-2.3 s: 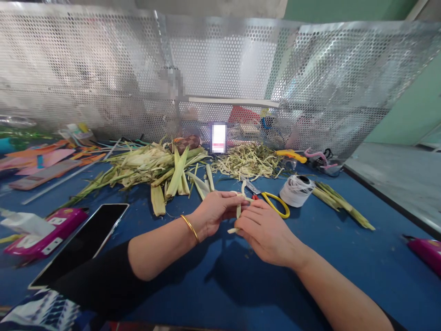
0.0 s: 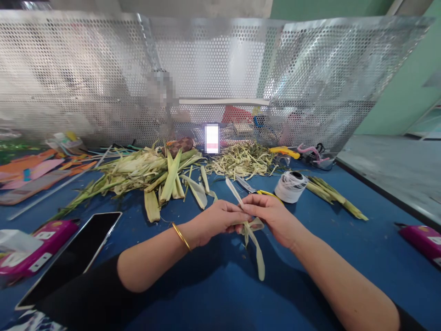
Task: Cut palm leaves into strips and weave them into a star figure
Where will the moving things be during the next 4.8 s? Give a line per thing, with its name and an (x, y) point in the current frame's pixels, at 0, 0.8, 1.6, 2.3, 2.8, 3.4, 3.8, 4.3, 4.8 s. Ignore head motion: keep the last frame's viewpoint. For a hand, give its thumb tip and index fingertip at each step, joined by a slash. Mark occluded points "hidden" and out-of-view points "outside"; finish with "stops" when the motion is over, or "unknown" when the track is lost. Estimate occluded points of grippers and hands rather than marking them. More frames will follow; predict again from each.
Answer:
woven palm leaf strips: (247, 223) (237, 192) (236, 188) (238, 195) (240, 196) (241, 200) (240, 203) (240, 207) (245, 217)
left hand: (257, 218)/(249, 229) (247, 195)/(245, 195) (238, 193)/(241, 193) (243, 196)/(235, 204) (237, 186)/(238, 201) (242, 199)/(237, 207) (240, 192)/(240, 204) (244, 206)/(241, 214) (254, 216)/(250, 225)
right hand: (240, 206)/(242, 209) (235, 211)/(243, 218) (248, 199)/(247, 196) (250, 203)/(254, 215) (249, 204)/(255, 217) (249, 214)/(255, 223) (253, 197)/(251, 196) (252, 199)/(250, 209) (241, 205)/(239, 212)

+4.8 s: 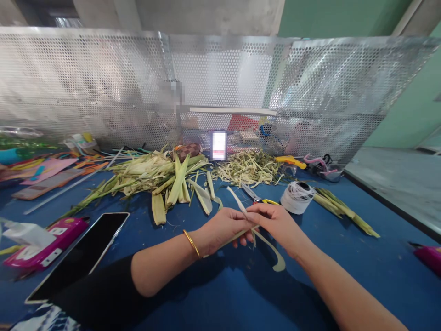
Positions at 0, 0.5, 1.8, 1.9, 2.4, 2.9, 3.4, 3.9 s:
woven palm leaf strips: (251, 225) (249, 220) (253, 225) (260, 232) (245, 213) (241, 203) (240, 205) (248, 211)
left hand: (261, 224)/(256, 233) (253, 211)/(252, 226) (260, 223)/(253, 234) (267, 236)/(259, 248) (249, 209)/(250, 219) (239, 197)/(246, 205) (244, 199)/(246, 209) (247, 203)/(250, 214)
right hand: (247, 213)/(245, 219) (253, 209)/(251, 221) (254, 207)/(258, 221) (245, 214)/(251, 227) (253, 218)/(250, 219) (245, 220)/(244, 223) (238, 230)/(229, 231) (252, 203)/(253, 212)

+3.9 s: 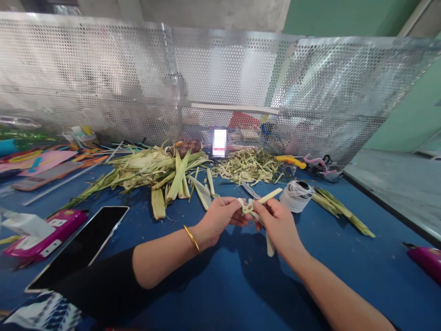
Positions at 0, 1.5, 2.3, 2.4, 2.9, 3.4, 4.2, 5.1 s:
woven palm leaf strips: (247, 208) (244, 199) (254, 213) (254, 214) (247, 207) (245, 202) (246, 207) (249, 208)
left hand: (247, 201)/(250, 211) (245, 198)/(243, 205) (263, 222)/(257, 229) (265, 227)/(254, 232) (250, 202)/(244, 211) (250, 199)/(250, 204) (249, 206)/(249, 210) (253, 212)/(254, 217)
right hand: (252, 201)/(252, 209) (259, 200)/(252, 202) (255, 203)/(257, 212) (253, 205)/(256, 216) (258, 205)/(255, 210) (254, 198)/(250, 209) (265, 193)/(263, 198) (252, 208)/(259, 220)

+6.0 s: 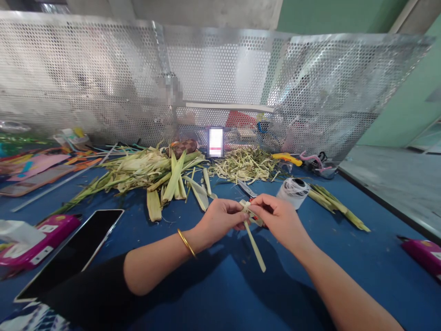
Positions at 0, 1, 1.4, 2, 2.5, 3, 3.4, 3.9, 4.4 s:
woven palm leaf strips: (247, 212) (255, 240) (256, 234) (244, 213) (242, 206) (237, 202) (233, 200) stops
left hand: (251, 216)/(251, 223) (258, 248)/(259, 257) (259, 241)/(257, 249) (257, 216)/(244, 222) (249, 209)/(243, 216) (243, 200)/(237, 207) (241, 196)/(238, 201) (248, 201)/(242, 206) (245, 199)/(242, 201)
right hand: (249, 207)/(252, 214) (245, 212)/(251, 218) (261, 194)/(264, 200) (255, 201)/(256, 211) (264, 195)/(258, 196) (236, 223)/(226, 216) (239, 211)/(239, 215) (243, 221)/(245, 229) (238, 236)/(242, 245)

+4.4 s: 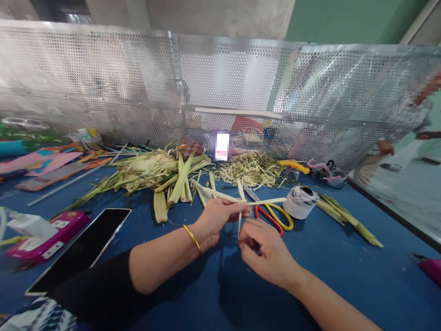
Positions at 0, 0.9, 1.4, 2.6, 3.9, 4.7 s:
woven palm leaf strips: (243, 203) (247, 213) (252, 223) (255, 226) (248, 203) (246, 206)
left hand: (252, 205)/(249, 207) (257, 211)/(251, 215) (261, 227)/(253, 231) (265, 228)/(260, 236) (259, 209)/(255, 208) (255, 211)/(251, 209)
right hand: (245, 243)/(248, 253) (260, 203)/(255, 220) (253, 208)/(254, 216) (268, 199)/(266, 206) (278, 205)/(275, 216) (254, 215)/(250, 221)

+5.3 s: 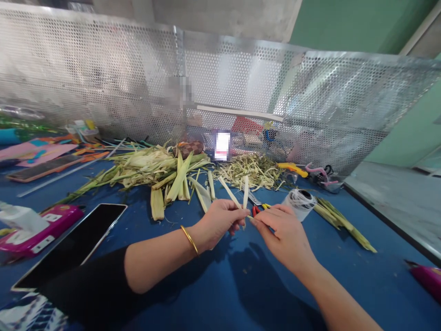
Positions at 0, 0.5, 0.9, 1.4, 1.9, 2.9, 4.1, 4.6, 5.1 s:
woven palm leaf strips: (245, 213) (245, 209) (244, 210) (251, 225) (244, 215) (246, 214) (230, 211) (247, 236) (239, 222)
left hand: (253, 211)/(245, 219) (249, 203)/(246, 217) (252, 209)/(244, 217) (257, 230)/(249, 235) (248, 209)/(250, 218) (254, 210)/(251, 220) (237, 207)/(234, 211) (255, 241)/(255, 248) (244, 219)/(246, 225)
right hand: (253, 219)/(254, 231) (256, 215)/(262, 234) (254, 217)/(255, 235) (251, 211)/(253, 219) (251, 223)/(255, 235) (261, 209)/(251, 203) (233, 232)/(236, 246) (243, 217)/(247, 229) (250, 225)/(248, 230)

